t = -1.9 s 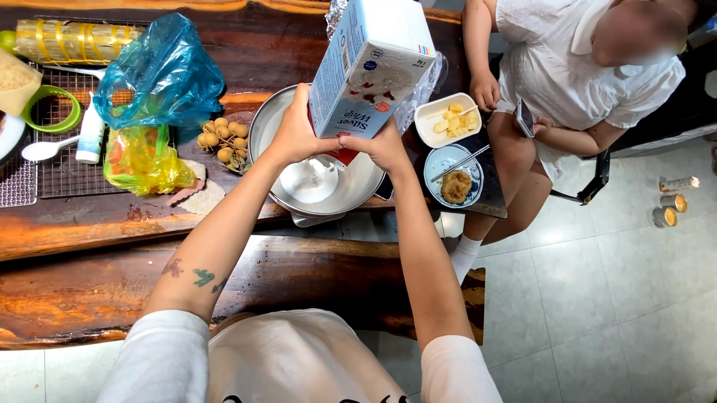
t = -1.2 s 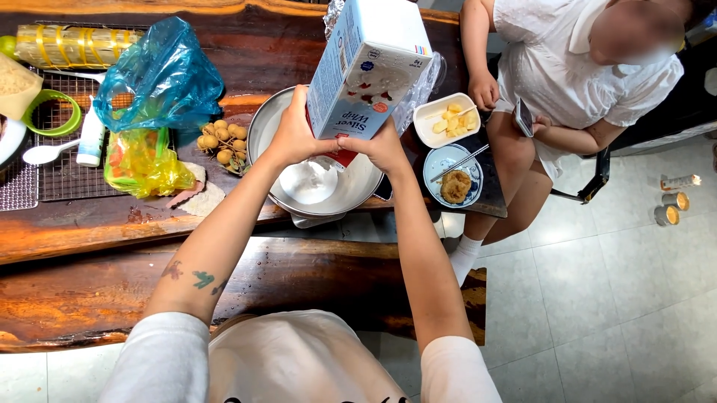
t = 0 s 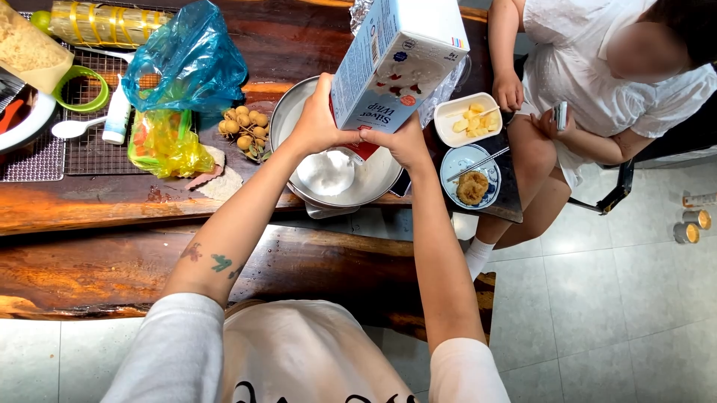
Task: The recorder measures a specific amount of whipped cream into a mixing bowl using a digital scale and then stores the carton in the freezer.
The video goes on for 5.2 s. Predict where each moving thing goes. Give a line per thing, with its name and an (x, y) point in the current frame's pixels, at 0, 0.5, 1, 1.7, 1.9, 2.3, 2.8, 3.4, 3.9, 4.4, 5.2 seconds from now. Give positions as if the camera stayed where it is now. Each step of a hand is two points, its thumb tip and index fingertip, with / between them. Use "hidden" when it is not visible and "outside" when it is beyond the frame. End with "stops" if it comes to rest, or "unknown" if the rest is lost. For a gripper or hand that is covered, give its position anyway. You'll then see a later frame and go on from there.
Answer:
left hand: (363, 136)/(344, 84) (363, 137)/(344, 88) (365, 138)/(343, 88) (366, 135)/(348, 85) (365, 133)/(347, 87) (368, 132)/(346, 91) (362, 132)/(344, 88) (364, 131)/(346, 87) (363, 130)/(346, 85) (363, 136)/(347, 86) (353, 152)/(349, 103)

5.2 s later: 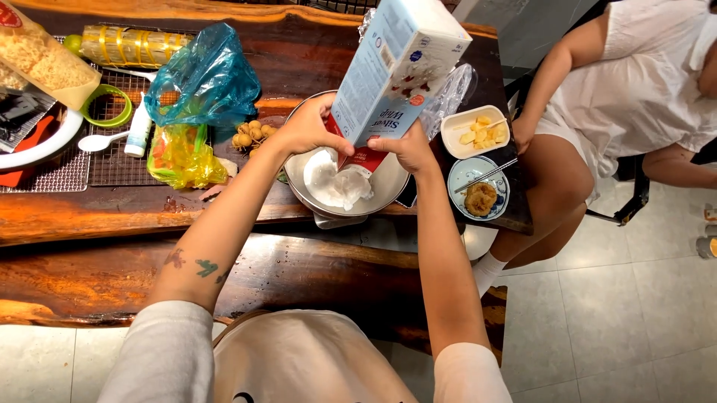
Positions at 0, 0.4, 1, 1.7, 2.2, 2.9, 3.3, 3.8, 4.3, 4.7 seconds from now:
light blue and red whipping cream carton: (394, 74) (377, 77) (382, 70) (382, 67) (380, 75) (388, 82) stops
left hand: (357, 159)/(354, 112) (354, 155)/(344, 122) (363, 145)/(344, 112) (364, 139)/(346, 108) (362, 141)/(346, 116) (355, 139)/(351, 108) (354, 134)/(350, 109) (355, 138)/(349, 107) (352, 131)/(350, 107) (355, 132)/(351, 104)
right hand: (367, 150)/(380, 111) (364, 151)/(374, 116) (359, 136)/(381, 101) (364, 128)/(386, 101) (356, 144)/(378, 116) (356, 140)/(393, 106) (356, 136)/(391, 110) (359, 141)/(385, 113) stops

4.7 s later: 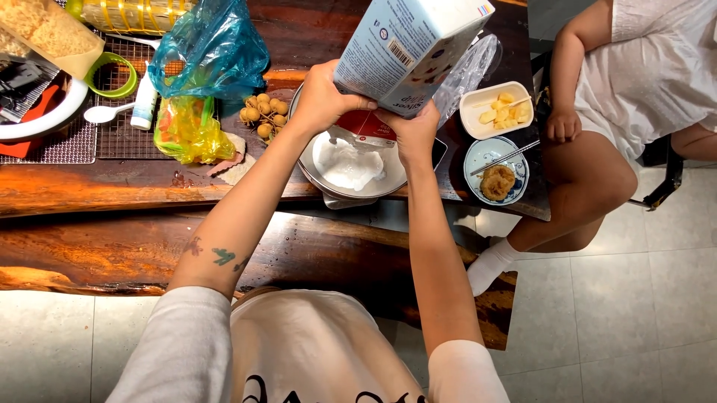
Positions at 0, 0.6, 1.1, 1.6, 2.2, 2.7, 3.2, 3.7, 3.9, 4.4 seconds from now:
light blue and red whipping cream carton: (408, 54) (413, 53) (422, 54) (422, 53) (430, 54) (445, 60) (459, 66) (464, 69) (462, 63) (431, 47)
left hand: (371, 107)/(368, 77) (372, 106)/(371, 74) (366, 116)/(370, 81) (367, 106)/(371, 84) (361, 127)/(350, 105) (366, 122)/(352, 103) (365, 107)/(357, 74) (314, 112)/(304, 92) (297, 133)/(288, 120) (372, 109)/(358, 56)
right hand: (379, 114)/(398, 92) (384, 112)/(405, 90) (388, 112)/(412, 88) (387, 112)/(405, 91) (382, 108)/(418, 84) (387, 109)/(425, 90) (404, 110)/(435, 88) (408, 112)/(440, 89) (402, 110)/(439, 87) (374, 110)/(411, 77)

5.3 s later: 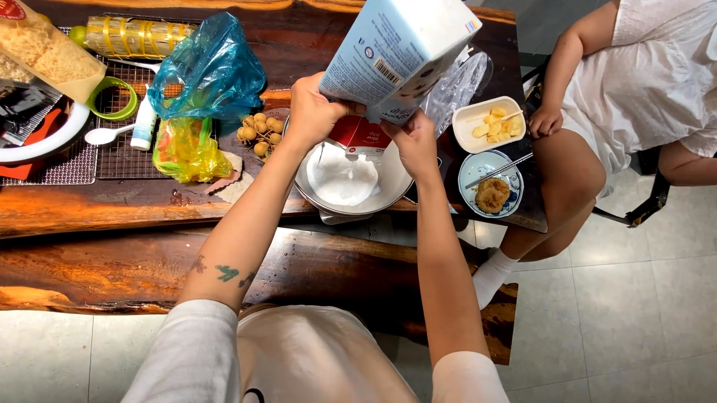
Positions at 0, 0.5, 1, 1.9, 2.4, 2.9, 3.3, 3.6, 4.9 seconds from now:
light blue and red whipping cream carton: (398, 62) (398, 67) (422, 68) (408, 66) (409, 69) (413, 71) (418, 67) (423, 64) (398, 73)
left hand: (353, 109)/(356, 87) (350, 111)/(358, 87) (344, 108)/(345, 90) (357, 122)/(337, 94) (370, 141)/(336, 88) (358, 127)/(334, 96) (364, 134)/(339, 85) (367, 134)/(343, 78) (353, 116)/(350, 93)
right hand: (384, 127)/(390, 109) (386, 122)/(396, 106) (402, 118)/(418, 100) (393, 117)/(408, 101) (396, 114)/(412, 100) (393, 117)/(409, 102) (393, 118)/(413, 101) (395, 117)/(419, 99) (375, 128)/(388, 112)

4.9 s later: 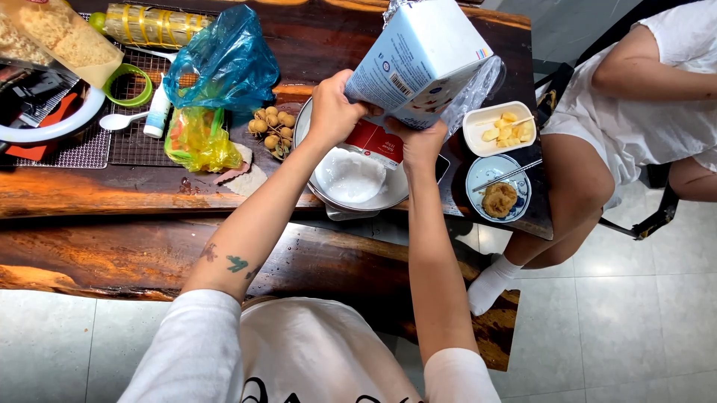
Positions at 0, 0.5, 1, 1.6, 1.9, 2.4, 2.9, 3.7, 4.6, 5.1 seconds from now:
light blue and red whipping cream carton: (417, 69) (421, 68) (424, 68) (412, 63) (412, 62) (405, 62) (413, 61) (409, 59) (396, 40) (413, 48)
left hand: (370, 111)/(368, 87) (362, 102)/(362, 88) (355, 99)/(360, 85) (362, 102)/(358, 84) (360, 101)/(354, 84) (375, 105)/(364, 74) (376, 101)/(371, 80) (375, 103)/(368, 78) (373, 103)/(354, 81) (373, 92)/(356, 76)
right hand: (390, 124)/(404, 109) (393, 116)/(418, 102) (394, 113)/(420, 103) (388, 124)/(401, 111) (389, 118)/(404, 110) (400, 112)/(408, 97) (397, 118)/(409, 99) (395, 110)/(413, 93) (382, 120)/(397, 105) (390, 115)/(411, 105)

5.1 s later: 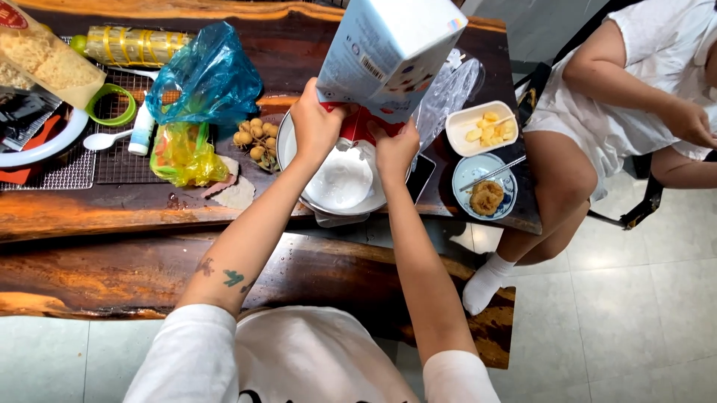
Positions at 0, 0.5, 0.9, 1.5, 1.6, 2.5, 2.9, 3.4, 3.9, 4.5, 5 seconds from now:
light blue and red whipping cream carton: (385, 63) (378, 70) (383, 71) (393, 72) (398, 73) (399, 75) (392, 74) (352, 82) (353, 72) (336, 135) (315, 225)
left hand: (350, 106)/(333, 92) (355, 133)/(327, 97) (339, 134)/(320, 99) (343, 131)/(323, 99) (341, 121)/(324, 98) (329, 122)/(328, 93) (342, 111)/(338, 84) (332, 114)/(321, 95) (330, 87)/(321, 87) (288, 149)/(287, 147) (275, 231)/(279, 228)
right hand: (369, 127)/(388, 116) (353, 137)/(403, 113) (356, 130)/(398, 111) (364, 142)/(400, 119) (362, 139)/(402, 119) (368, 143)/(410, 118) (375, 139)/(406, 114) (371, 135)/(382, 105) (416, 81)/(393, 107) (381, 180)/(390, 168) (322, 252)/(346, 205)

